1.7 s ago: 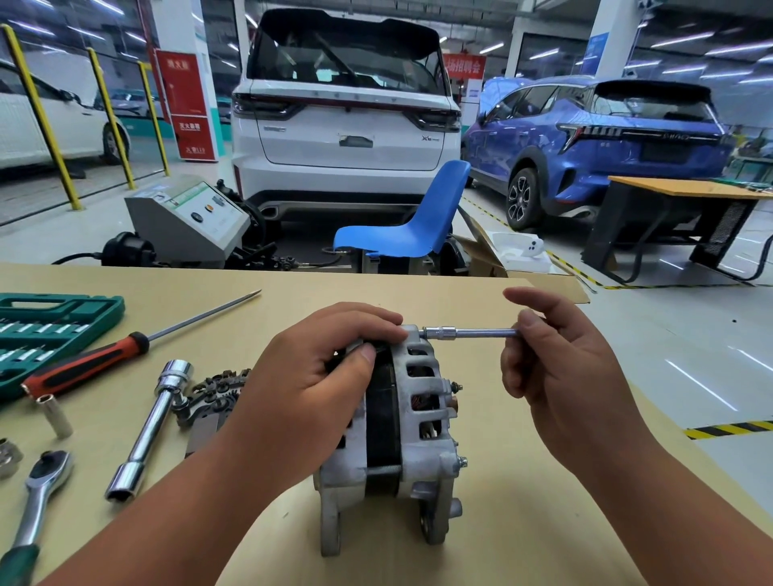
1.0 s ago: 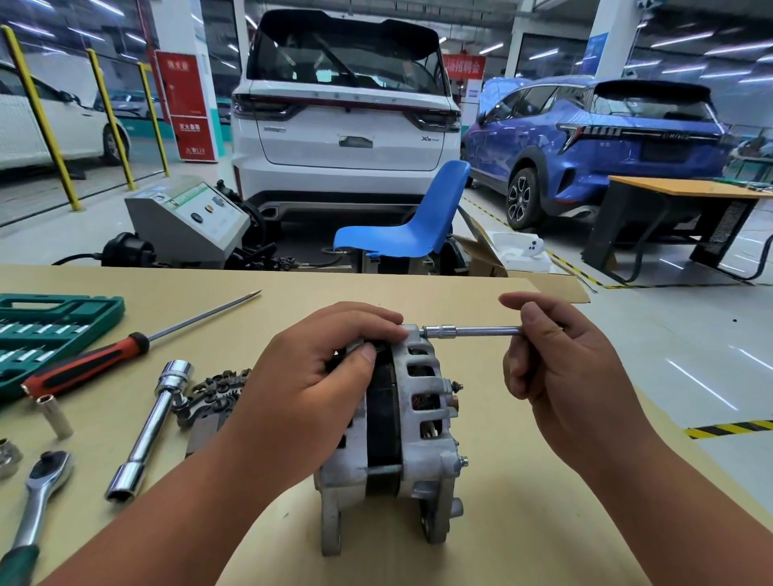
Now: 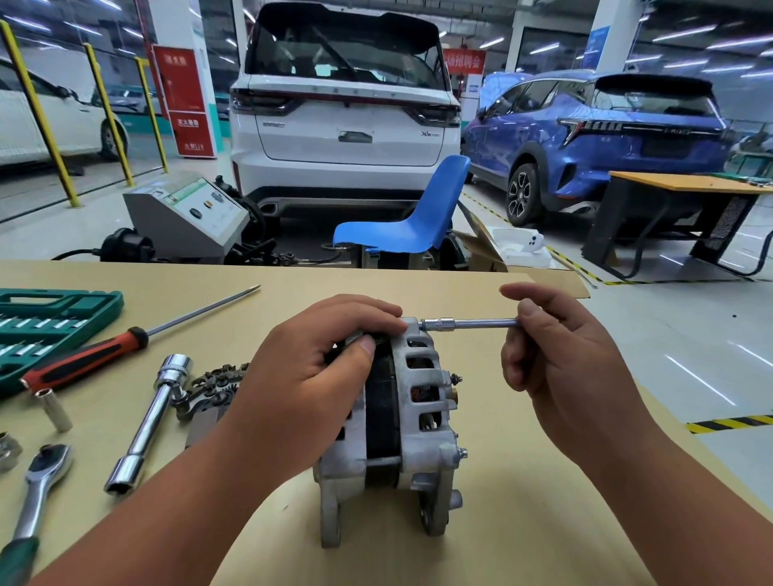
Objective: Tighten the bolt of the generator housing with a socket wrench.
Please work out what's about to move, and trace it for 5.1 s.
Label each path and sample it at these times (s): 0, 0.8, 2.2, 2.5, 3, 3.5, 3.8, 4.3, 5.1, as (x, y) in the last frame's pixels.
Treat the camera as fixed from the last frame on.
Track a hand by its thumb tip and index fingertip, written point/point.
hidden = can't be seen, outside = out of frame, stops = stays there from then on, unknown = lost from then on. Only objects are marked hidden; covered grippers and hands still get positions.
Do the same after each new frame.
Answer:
left hand: (355, 341)/(403, 331) (355, 341)/(404, 329) (353, 346)/(395, 343) (352, 346)/(393, 342) (357, 337)/(392, 295) (358, 342)/(395, 312) (359, 342)/(396, 313) (359, 345)/(396, 314) (373, 344)/(375, 282)
right hand: (522, 303)/(498, 292) (516, 314)/(494, 287) (518, 313)/(499, 287) (521, 307)/(504, 276) (514, 318)/(492, 288) (521, 303)/(493, 289) (519, 313)/(496, 283) (524, 305)/(504, 272) (519, 305)/(498, 273)

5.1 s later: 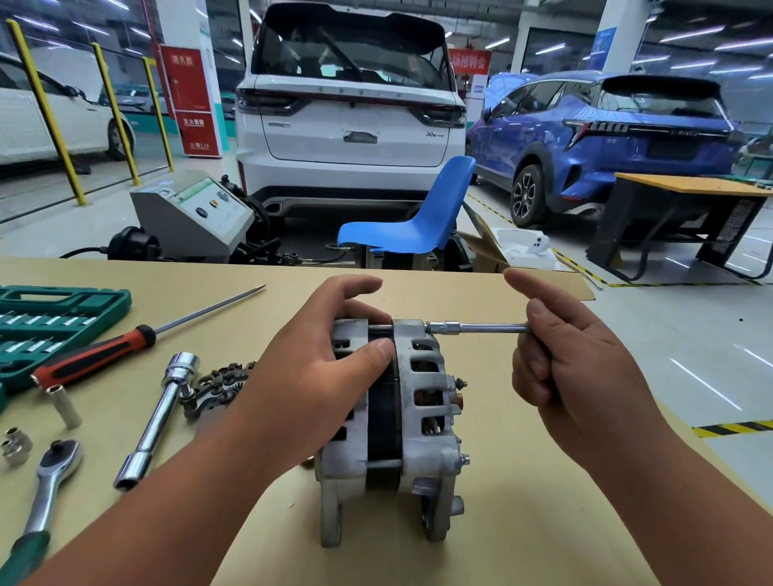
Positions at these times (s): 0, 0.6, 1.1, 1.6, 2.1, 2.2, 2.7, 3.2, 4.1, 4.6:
silver alternator (generator): (388, 416) (391, 413) (393, 411) (387, 413) (385, 413) (385, 414) (408, 422) (419, 429) (429, 426) (403, 427)
slim chrome socket wrench extension: (494, 327) (496, 334) (495, 330) (492, 330) (493, 331) (493, 330) (505, 330) (517, 335) (520, 329) (506, 333)
left hand: (381, 345)/(383, 283) (329, 324)/(371, 322) (332, 312)/(367, 316) (327, 311)/(369, 316) (350, 331)/(378, 323) (351, 330)/(379, 324) (391, 361)/(397, 334) (372, 426)/(397, 302) (405, 376)/(423, 330) (371, 368)/(402, 329)
right hand: (527, 306)/(505, 274) (523, 315)/(496, 303) (523, 315)/(496, 297) (523, 314)/(502, 279) (522, 313)/(508, 274) (521, 313)/(509, 271) (523, 310)/(508, 278) (520, 322)/(496, 300) (536, 303)/(528, 280) (534, 304)/(511, 284)

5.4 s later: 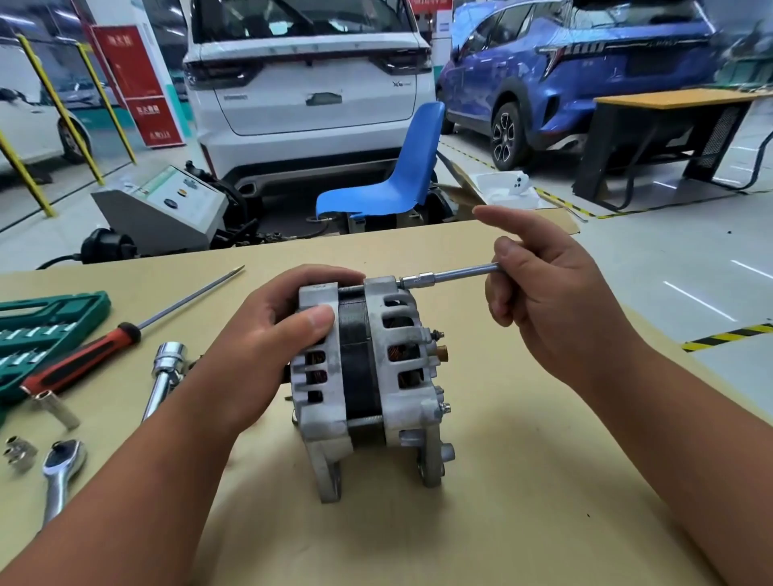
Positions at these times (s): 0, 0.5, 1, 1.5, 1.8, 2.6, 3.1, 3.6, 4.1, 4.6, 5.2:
silver alternator (generator): (365, 370) (351, 370) (334, 375) (335, 375) (336, 376) (333, 364) (338, 339) (347, 320) (341, 315) stops
slim chrome socket wrench extension: (465, 273) (467, 282) (459, 296) (450, 300) (442, 305) (427, 339) (464, 331) (462, 333) (457, 323) (450, 330) (451, 326)
left hand: (322, 316)/(350, 281) (313, 316)/(339, 281) (296, 304)/(329, 283) (300, 294)/(334, 287) (298, 293)/(336, 288) (298, 282)/(333, 284) (372, 318)/(360, 246) (404, 367)/(371, 265) (385, 360)/(354, 261) (364, 368)/(349, 268) (362, 365)/(348, 269)
right hand: (500, 243)/(476, 211) (481, 288)/(492, 290) (466, 290)/(473, 325) (442, 296)/(447, 306) (437, 309)/(439, 320) (396, 427)/(445, 366) (454, 340)/(460, 338) (452, 344)/(451, 342) (454, 334)/(440, 323) (448, 325)/(440, 337) (450, 321)/(439, 321)

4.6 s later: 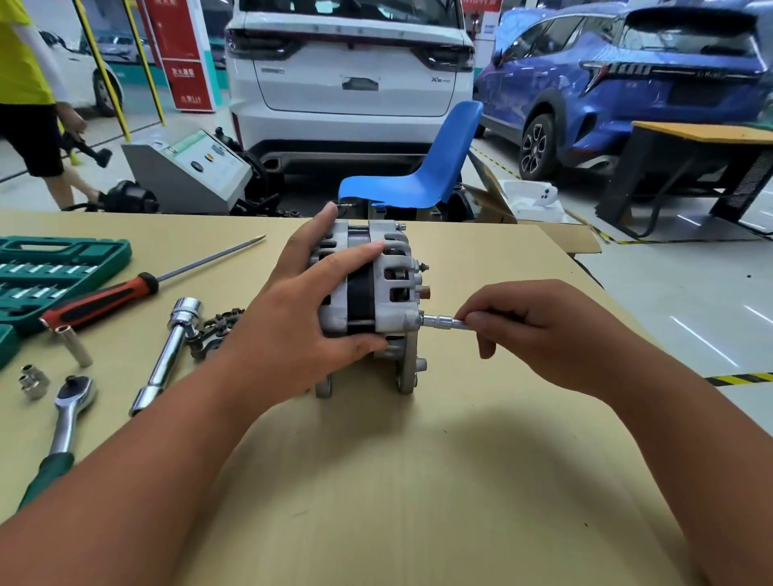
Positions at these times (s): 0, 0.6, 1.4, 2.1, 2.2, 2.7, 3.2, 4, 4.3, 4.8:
slim chrome socket wrench extension: (471, 324) (473, 321) (480, 304) stops
left hand: (381, 349)/(380, 248) (378, 346)/(379, 249) (389, 336)/(384, 237) (395, 334)/(377, 228) (395, 334)/(379, 229) (396, 334)/(378, 230) stops
right hand: (469, 320)/(461, 330) (472, 315)/(462, 314) (500, 297)/(479, 268) (507, 295)/(476, 271) (506, 293)/(481, 264) (499, 287)/(479, 264) (502, 283)/(481, 267) (506, 288)/(480, 264) (506, 288)/(476, 270) (503, 291)/(474, 271)

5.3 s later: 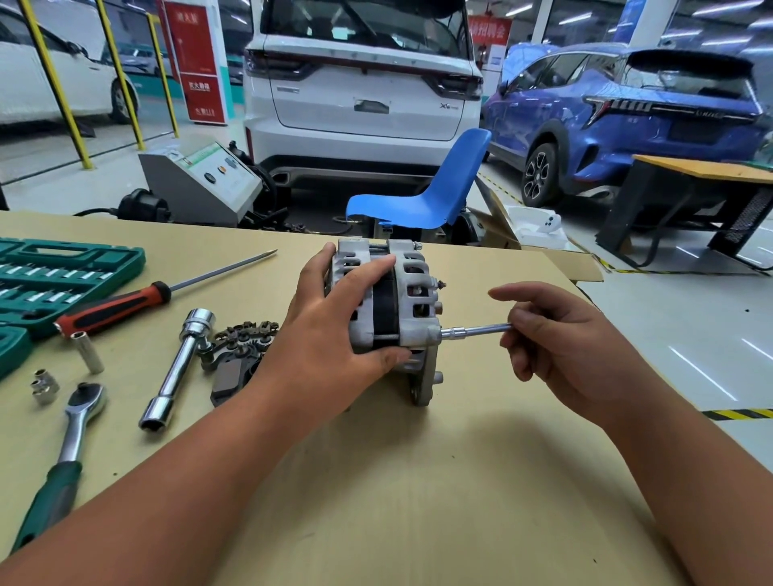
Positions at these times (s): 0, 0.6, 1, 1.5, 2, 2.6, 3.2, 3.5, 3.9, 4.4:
silver alternator (generator): (386, 311) (386, 309) (387, 310) (386, 310) (386, 310) (385, 310) (383, 310) (385, 311) (384, 311) (482, 335)
slim chrome socket wrench extension: (492, 329) (489, 333) (493, 334) (492, 332) (492, 332) (491, 332) (521, 283) (484, 299) (472, 306) (478, 298)
left hand: (407, 358)/(399, 258) (407, 358)/(401, 261) (412, 361)/(402, 259) (408, 358)/(400, 261) (408, 357)/(401, 259) (408, 357)/(400, 260) (400, 312)/(347, 221) (393, 306)/(344, 238) (326, 254)/(347, 242) (463, 336)/(436, 261)
right hand: (512, 315)/(489, 296) (506, 328)/(479, 311) (507, 311)/(479, 307) (510, 317)/(486, 299) (510, 324)/(485, 300) (506, 323)/(483, 301) (539, 287)/(527, 278) (492, 329)/(465, 309) (480, 331)/(458, 304) (527, 285)/(479, 300)

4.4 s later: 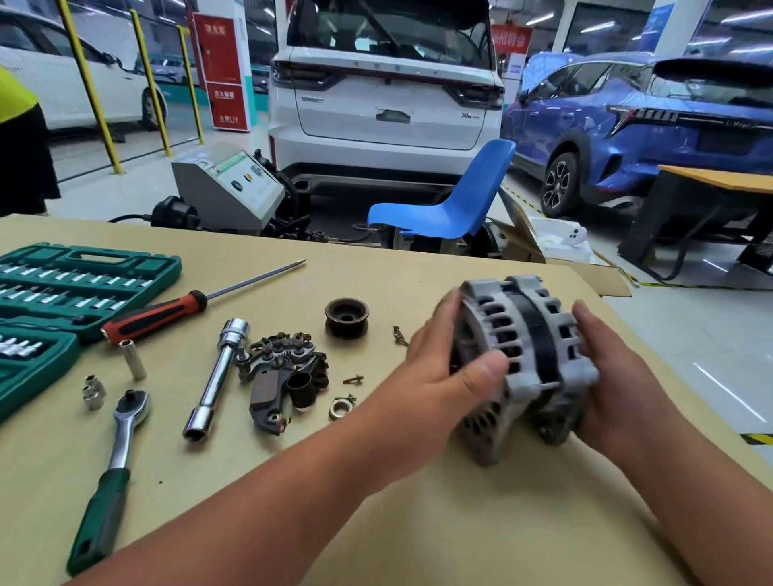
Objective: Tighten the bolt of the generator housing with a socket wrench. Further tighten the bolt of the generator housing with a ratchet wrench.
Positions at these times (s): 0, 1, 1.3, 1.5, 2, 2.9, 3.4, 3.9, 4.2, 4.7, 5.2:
silver alternator (generator): (522, 356) (475, 361) (461, 380) (495, 386) (491, 389) (504, 390) stops
slim chrome socket wrench extension: (515, 317) (533, 298) (585, 317) (602, 308) (626, 303) (633, 334) (632, 333) (616, 327) stops
left hand: (510, 361)/(477, 281) (452, 319)/(443, 281) (425, 304)/(423, 287) (483, 356)/(457, 295) (488, 397)/(450, 301) (496, 363)/(474, 295) stops
right hand: (567, 305)/(514, 318) (552, 324)/(531, 286) (556, 308)/(541, 322) (588, 301)/(558, 300) (616, 293)/(579, 278) (674, 273)/(611, 313) (639, 306)/(597, 315) (598, 314)/(581, 315) (605, 313)/(580, 326) (600, 317)/(575, 323) (604, 309)/(569, 322)

